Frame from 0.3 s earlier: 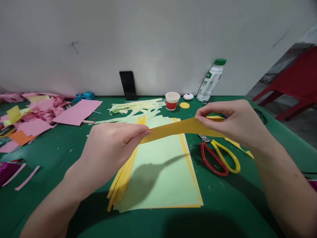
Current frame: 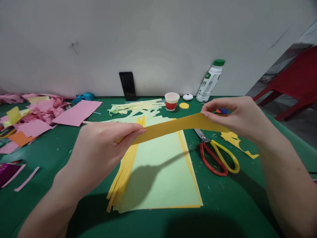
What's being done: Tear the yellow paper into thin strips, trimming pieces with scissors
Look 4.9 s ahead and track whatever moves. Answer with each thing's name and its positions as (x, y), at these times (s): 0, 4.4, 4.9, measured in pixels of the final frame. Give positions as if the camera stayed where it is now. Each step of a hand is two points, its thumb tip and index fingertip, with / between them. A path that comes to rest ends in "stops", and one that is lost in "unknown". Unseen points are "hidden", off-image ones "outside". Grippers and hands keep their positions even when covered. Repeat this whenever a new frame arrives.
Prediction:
long yellow paper sheet: (167, 128) (159, 131) (155, 137)
left hand: (140, 132)/(134, 140) (141, 133)/(137, 140) (151, 129)/(150, 136)
right hand: (202, 114)/(204, 117) (220, 122)/(222, 115) (177, 147)/(173, 124)

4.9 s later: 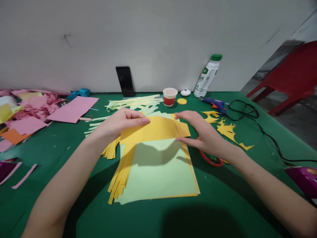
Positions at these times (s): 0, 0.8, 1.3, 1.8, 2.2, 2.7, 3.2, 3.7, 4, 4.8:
long yellow paper sheet: (155, 130) (164, 108) (177, 146) (191, 163) (177, 138) (160, 127) (170, 108) (168, 131) (168, 140) (172, 120)
left hand: (151, 121)/(150, 129) (135, 93)/(154, 99) (154, 115)/(154, 104) (170, 168)/(184, 139) (167, 140)/(173, 119) (168, 153)/(192, 157) (153, 123)/(147, 86) (168, 149)/(178, 114) (154, 147)/(180, 131) (147, 125)/(141, 136)
right hand: (176, 139)/(172, 117) (168, 123)/(165, 111) (177, 120)/(171, 120) (167, 130)/(158, 133) (177, 111)/(160, 113) (177, 111)/(170, 139) (194, 110)/(181, 114) (175, 144)/(180, 159) (179, 149)/(188, 124) (238, 83)/(235, 82)

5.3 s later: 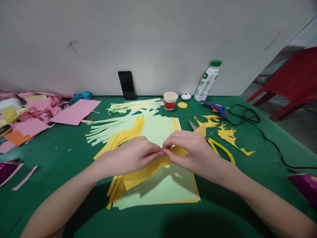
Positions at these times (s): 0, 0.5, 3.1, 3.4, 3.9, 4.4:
long yellow paper sheet: (158, 163) (155, 142) (156, 138) (156, 138) (148, 129) (134, 116)
scissors with red and yellow handles: (209, 142) (209, 142) (209, 142) (207, 144) (216, 134) (195, 172)
left hand: (163, 154)/(154, 166) (145, 141)/(131, 152) (173, 153)/(177, 152) (173, 147)/(173, 149) (139, 114)/(150, 116) (124, 99)/(133, 103)
right hand: (164, 149)/(162, 154) (193, 127)/(195, 131) (187, 138)/(187, 137) (209, 152)/(207, 143) (213, 142)/(209, 136) (210, 212)/(178, 209)

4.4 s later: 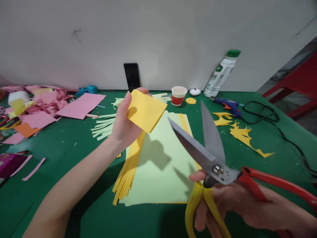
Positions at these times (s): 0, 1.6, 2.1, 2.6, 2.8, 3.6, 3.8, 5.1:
long yellow paper sheet: (145, 110) (161, 127) (167, 122) (169, 122) (168, 123) (151, 107) (149, 109) (192, 120)
scissors with red and yellow handles: (225, 180) hidden (226, 170) (226, 175) (226, 178) (230, 146) (231, 140) (219, 143)
left hand: (135, 89)/(144, 94) (170, 128)/(178, 123) (178, 140)/(180, 143) (176, 141)/(178, 149) (173, 141)/(170, 149) (159, 120)/(162, 129) (160, 119)/(160, 123) (213, 199)/(207, 195)

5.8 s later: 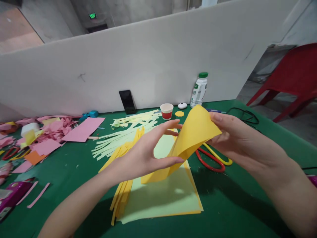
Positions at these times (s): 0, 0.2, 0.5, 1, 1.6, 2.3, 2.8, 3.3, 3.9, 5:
long yellow paper sheet: (187, 138) (172, 156) (172, 174) (169, 173) (177, 182) (164, 183) (167, 179) (166, 181) (167, 169) (166, 163)
left hand: (184, 164)/(184, 122) (171, 148)/(179, 127) (165, 150)/(173, 139) (166, 148)/(168, 142) (154, 153)/(149, 169) (152, 151)/(148, 164) (154, 155)/(146, 168) (155, 154)/(147, 167) (155, 154)/(145, 165) (155, 154)/(145, 163)
right hand: (205, 114)/(195, 122) (205, 112)/(198, 119) (187, 120)/(189, 124) (174, 128)/(176, 135) (166, 136)/(166, 139) (166, 143)/(170, 149) (165, 144)/(171, 152) unknown

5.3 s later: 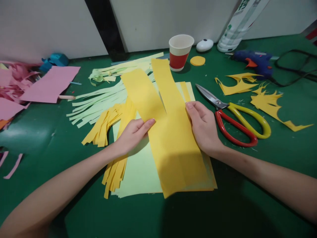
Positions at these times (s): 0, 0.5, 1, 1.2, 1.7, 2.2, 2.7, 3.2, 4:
long yellow paper sheet: (169, 129) (171, 129) (168, 126) (168, 123) (167, 118) (169, 115) (168, 109) (165, 99) (158, 100)
left hand: (155, 120)/(142, 135) (158, 127)/(139, 137) (155, 121)/(141, 136) (160, 130)/(144, 143) (156, 122)/(142, 140) (159, 128)/(144, 143) (158, 127)/(145, 141) (155, 123)/(143, 140) (152, 120)/(144, 139)

